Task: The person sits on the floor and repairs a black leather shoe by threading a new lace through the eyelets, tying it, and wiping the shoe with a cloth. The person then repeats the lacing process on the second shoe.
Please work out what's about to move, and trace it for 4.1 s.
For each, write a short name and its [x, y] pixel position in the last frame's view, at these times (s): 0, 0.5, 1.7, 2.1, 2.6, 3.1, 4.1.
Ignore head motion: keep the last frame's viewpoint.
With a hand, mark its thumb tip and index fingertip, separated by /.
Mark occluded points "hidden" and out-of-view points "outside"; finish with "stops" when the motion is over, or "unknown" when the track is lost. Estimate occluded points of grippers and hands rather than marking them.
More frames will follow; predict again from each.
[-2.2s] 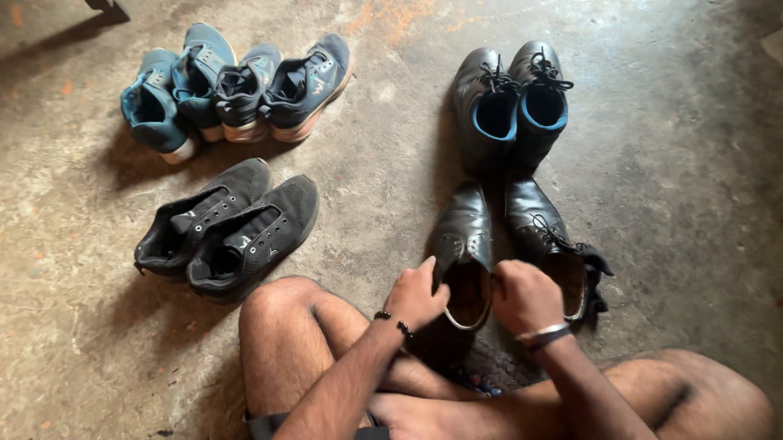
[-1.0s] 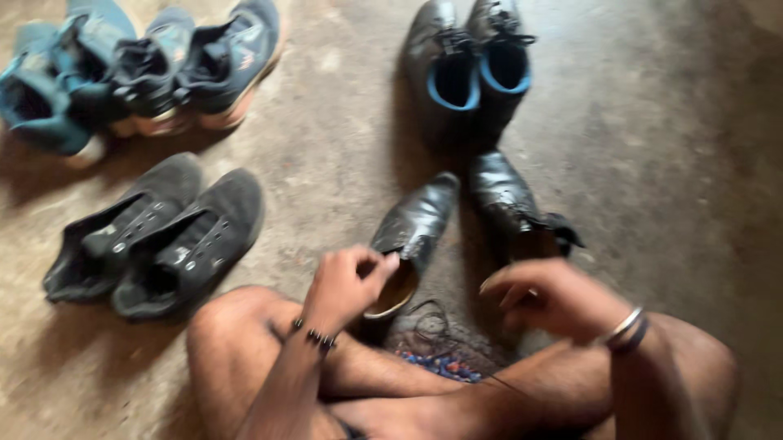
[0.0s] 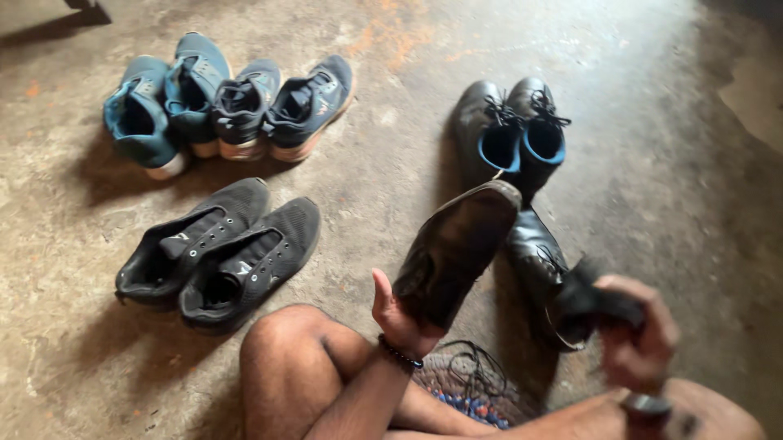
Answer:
black leather dress shoe: [453, 251] [433, 280] [442, 274] [426, 295] [438, 274] [441, 279] [438, 304]
black cloth: [593, 303] [483, 241] [484, 253] [483, 248] [405, 306] [424, 276] [527, 234]
left hand: [372, 268]/[438, 243] [375, 277]/[450, 257] [407, 278]/[460, 266] [491, 363]/[479, 316] [485, 350]/[482, 326] [455, 318]/[475, 317] [487, 364]/[468, 364]
right hand: [595, 304]/[603, 287] [474, 266]/[464, 249] [497, 261]/[490, 248] [461, 305]/[451, 281] [430, 319]/[416, 284] [423, 303]/[418, 290] [507, 237]/[512, 243]

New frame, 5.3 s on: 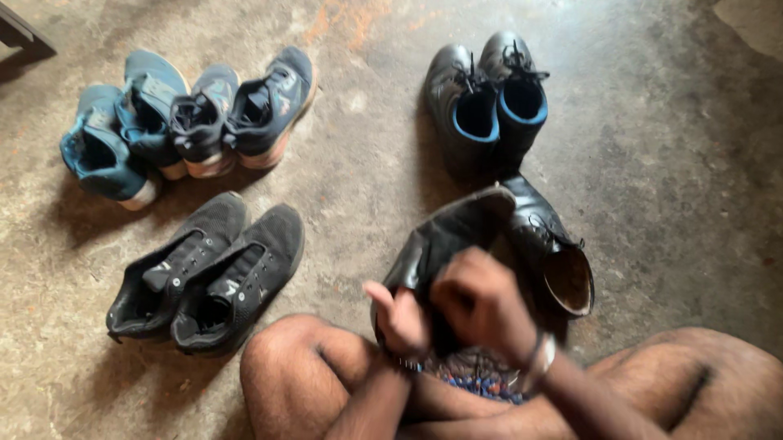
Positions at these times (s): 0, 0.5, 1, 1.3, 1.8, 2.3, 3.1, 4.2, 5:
black leather dress shoe: [440, 247] [442, 260] [414, 239] [404, 237] [433, 248] [440, 252] [447, 256] [451, 252] [423, 240]
black cloth: [443, 312] [478, 209] [448, 282] [438, 310] [502, 282] [457, 279] [499, 259] [502, 297] [468, 252]
left hand: [361, 286]/[435, 247] [359, 273]/[434, 241] [342, 270]/[409, 238] [351, 260]/[401, 233] [467, 290]/[456, 268] [462, 326]/[457, 270] [450, 271]/[454, 261] [404, 250]/[446, 238] [423, 266]/[425, 275]
right hand: [442, 281]/[444, 276] [472, 242]/[473, 240] [449, 278]/[451, 266] [456, 309]/[459, 301] [516, 277]/[512, 257] [469, 303]/[461, 291] [521, 267]/[516, 249] [500, 277]/[486, 270] [491, 250]/[480, 234]

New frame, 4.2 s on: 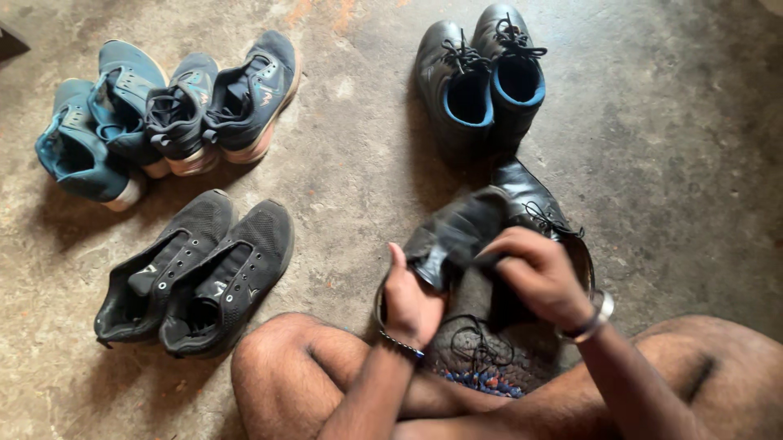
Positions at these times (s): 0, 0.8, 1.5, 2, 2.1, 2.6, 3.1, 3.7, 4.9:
black leather dress shoe: [450, 242] [422, 227] [432, 237] [431, 251] [432, 251] [441, 245] [440, 243] [432, 239] [444, 256]
black cloth: [504, 291] [464, 240] [439, 295] [457, 298] [458, 305] [625, 226] [628, 246] [630, 267] [630, 267]
thin black shoelace: [475, 341] [475, 341] [475, 341] [475, 341] [475, 341] [475, 341] [475, 341] [484, 340] [519, 335]
left hand: [400, 241]/[445, 227] [422, 256]/[426, 265] [358, 264]/[421, 225] [385, 298]/[406, 225] [410, 302]/[412, 228] [470, 326]/[474, 274] [455, 319]/[469, 287] [470, 323]/[472, 282] [434, 325]/[429, 330]
right hand: [503, 269]/[488, 262] [492, 241]/[481, 224] [451, 325]/[441, 312] [462, 322]/[456, 320] [467, 320]/[461, 309] [686, 233]/[687, 222] [578, 276]/[585, 256] [500, 355]/[513, 341] [594, 275]/[590, 296]

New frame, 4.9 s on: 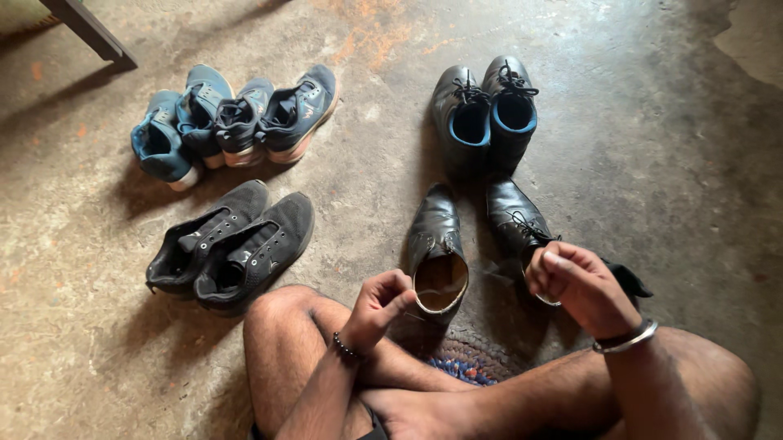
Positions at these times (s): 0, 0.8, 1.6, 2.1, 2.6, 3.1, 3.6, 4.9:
thin black shoelace: [477, 288] [424, 245] [424, 200] [424, 194] [423, 193] [400, 200] [405, 195] [412, 202]
left hand: [415, 295]/[410, 301] [337, 218]/[346, 233] [296, 204]/[304, 202] [320, 203]/[313, 189] [389, 210]/[394, 213] [418, 268]/[410, 262] [443, 243]/[438, 242] [450, 244]/[448, 248]
right hand: [548, 256]/[546, 274] [520, 275]/[518, 294] [636, 224]/[625, 243] [620, 215]/[598, 212] [485, 215]/[470, 218] [455, 273]/[459, 258] [484, 214]/[466, 220] [479, 219]/[458, 216]

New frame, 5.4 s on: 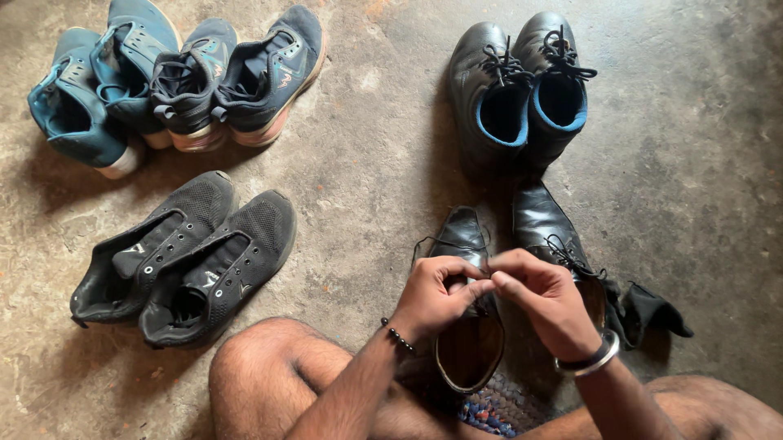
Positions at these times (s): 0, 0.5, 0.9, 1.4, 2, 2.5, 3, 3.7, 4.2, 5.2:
thin black shoelace: [448, 243] [454, 246] [459, 245] [458, 244] [456, 247] [472, 260] [479, 310] [466, 275] [447, 267] [444, 252]
left hand: [490, 287]/[483, 284] [473, 290]/[472, 285] [477, 293]/[474, 286] [478, 292]/[476, 286] [479, 299]/[474, 295] [474, 348]/[471, 346] [434, 258]/[449, 226] [458, 271]/[465, 236] [442, 250]/[428, 228] [448, 281]/[441, 278]
right hand: [501, 278]/[485, 264] [508, 280]/[504, 268] [500, 280]/[500, 272] [495, 285]/[495, 276] [491, 316]/[495, 294] [486, 338]/[485, 316] [489, 421]/[490, 411] [468, 292]/[473, 282] [470, 284]/[469, 273] [462, 295]/[467, 284]

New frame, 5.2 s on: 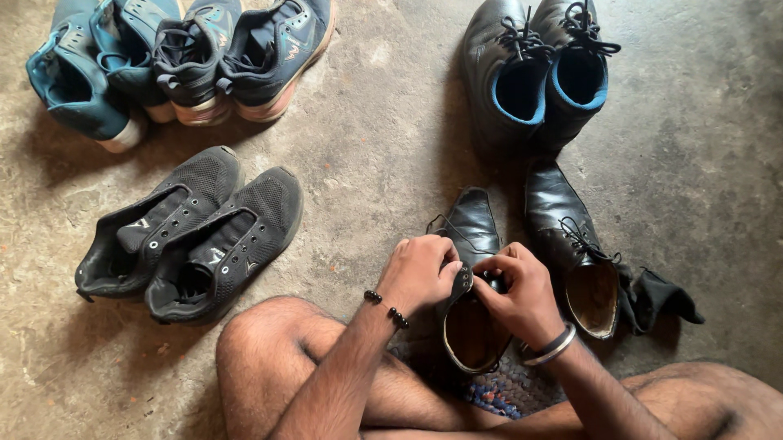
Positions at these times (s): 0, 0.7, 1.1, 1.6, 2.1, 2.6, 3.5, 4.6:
thin black shoelace: [455, 236] [457, 237] [459, 239] [474, 260] [476, 321] [479, 322] [486, 336] [494, 401]
left hand: [458, 266]/[451, 263] [463, 264]/[456, 260] [462, 269]/[458, 264] [462, 316]/[480, 257] [458, 314]/[470, 266] [456, 302]/[455, 258] [475, 369]/[464, 365] outside
right hand: [473, 281]/[477, 269] [472, 278]/[474, 267] [470, 279]/[472, 268] [475, 281]/[481, 275] outside/[508, 434] [490, 370]/[512, 370] [487, 426]/[495, 426] outside

